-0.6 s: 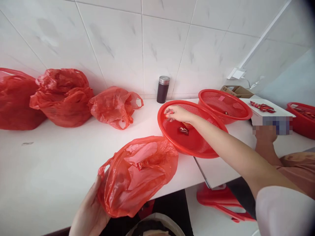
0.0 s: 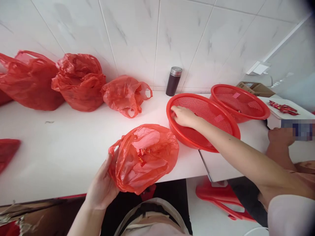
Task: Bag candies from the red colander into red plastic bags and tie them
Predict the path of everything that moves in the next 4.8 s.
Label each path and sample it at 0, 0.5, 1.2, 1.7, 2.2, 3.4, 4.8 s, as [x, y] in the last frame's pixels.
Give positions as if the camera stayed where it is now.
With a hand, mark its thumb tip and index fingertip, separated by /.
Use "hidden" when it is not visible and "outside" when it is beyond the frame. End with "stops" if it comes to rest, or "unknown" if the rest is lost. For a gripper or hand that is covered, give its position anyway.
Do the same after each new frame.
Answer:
red plastic bag: [144, 158] [142, 158] [140, 160] [148, 164] [149, 162] [146, 161] [145, 161]
small red candy with gold lettering: hidden [178, 109] [149, 146] [149, 146] [149, 146] [149, 146] hidden
dark brown wrapped candy: [191, 124] [191, 124] [191, 124] [191, 124] [189, 123] [156, 151] [156, 151]
large red candy packet with gold emblem: [196, 117] [196, 117] [196, 117] [196, 117] [196, 117] [188, 115] [156, 152]
left hand: [111, 156]/[121, 145] [110, 157]/[118, 147] [110, 156]/[118, 149] [113, 155]/[123, 147] [114, 156]/[122, 147] [113, 159]/[120, 148] [118, 157]/[121, 149]

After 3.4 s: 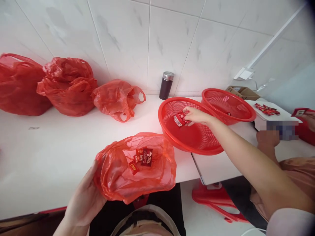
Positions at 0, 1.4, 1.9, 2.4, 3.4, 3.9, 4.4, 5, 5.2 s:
red plastic bag: [136, 167] [135, 168] [127, 166] [121, 147] [130, 172] [129, 169] [130, 165] [133, 160] [112, 167]
large red candy packet with gold emblem: [180, 119] [146, 157] [146, 157] [145, 156] [144, 153] [144, 150] [147, 149] [125, 160] [113, 166]
left hand: [101, 167]/[109, 155] [105, 165]/[109, 156] [67, 170]/[64, 175] [29, 89]/[52, 84] [105, 187]/[105, 147] [106, 180]/[105, 144] [107, 175]/[104, 141] [111, 177]/[121, 157] [79, 164]/[82, 159]
right hand: [183, 120]/[180, 115] [164, 125]/[159, 121] [182, 144]/[183, 146] [175, 78]/[181, 81] [146, 155]/[147, 147] [149, 149]/[152, 145] [144, 155]/[150, 142] [125, 171]/[125, 158] [135, 144]/[133, 141]

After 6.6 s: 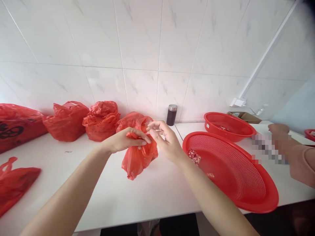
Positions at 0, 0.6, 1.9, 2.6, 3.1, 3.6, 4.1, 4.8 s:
red plastic bag: [139, 154] [145, 171] [147, 168] [147, 167] [147, 168] [126, 161] [93, 170] [32, 186]
left hand: [147, 144]/[149, 146] [139, 144]/[146, 140] [135, 156]/[135, 159] [132, 158]/[133, 161] [127, 160]/[128, 157] [126, 151]/[123, 151] unknown
right hand: [149, 133]/[146, 130] [142, 140]/[146, 145] [157, 153]/[158, 155] [162, 152]/[161, 154] [165, 149]/[166, 151] [170, 149]/[173, 148] [156, 151]/[155, 150] [159, 149]/[159, 149]

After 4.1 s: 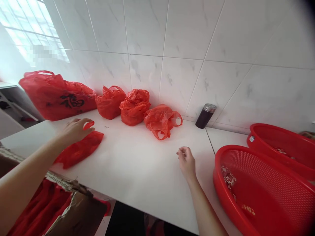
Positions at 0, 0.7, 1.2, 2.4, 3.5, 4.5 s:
red plastic bag: [121, 148] [83, 145] stops
red plastic bag: hidden [182, 139] [182, 168] [160, 158] [163, 180] [163, 175]
right hand: [180, 150]/[179, 149] [185, 150]/[185, 150] [202, 162]/[204, 161] [187, 157]/[186, 162] [170, 178]/[162, 171] [181, 189]/[173, 172]

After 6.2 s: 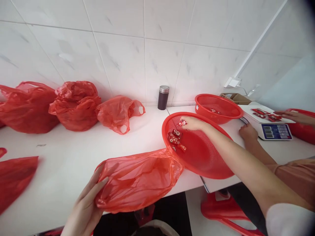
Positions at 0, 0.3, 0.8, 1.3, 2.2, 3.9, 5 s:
red plastic bag: [138, 180] [137, 177] [134, 175] [129, 171] [136, 171] [127, 174] [127, 176]
bunch of red and white patterned candies: [183, 123] [137, 167] [134, 166] [136, 164] [122, 170] stops
bunch of dark red wrapped candies: [174, 136] [174, 136] [174, 136] [174, 136] [172, 139] [142, 170] [147, 174]
left hand: [109, 178]/[104, 164] [123, 171]/[108, 156] [119, 175]/[110, 159] [114, 176]/[87, 162] [117, 181]/[112, 162] unknown
right hand: [182, 126]/[180, 123] [139, 169]/[133, 165] [134, 169]/[132, 162] [144, 172]/[133, 159] [174, 143]/[170, 132] [139, 180]/[141, 159] [158, 165]/[142, 164]

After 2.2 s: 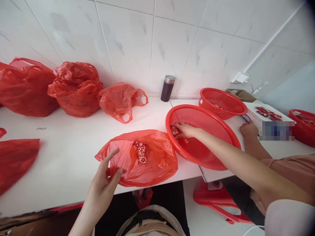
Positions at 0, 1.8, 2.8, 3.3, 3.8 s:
red plastic bag: [140, 159] [129, 161] [131, 162] stops
bunch of dark red wrapped candies: [175, 130] [144, 158] [150, 162] [153, 160] [153, 160]
small red wrapped candy: hidden [176, 130] [176, 130] [179, 127] [182, 124]
right hand: [177, 134]/[174, 124] [142, 167]/[144, 148] [163, 154]/[147, 152] unknown

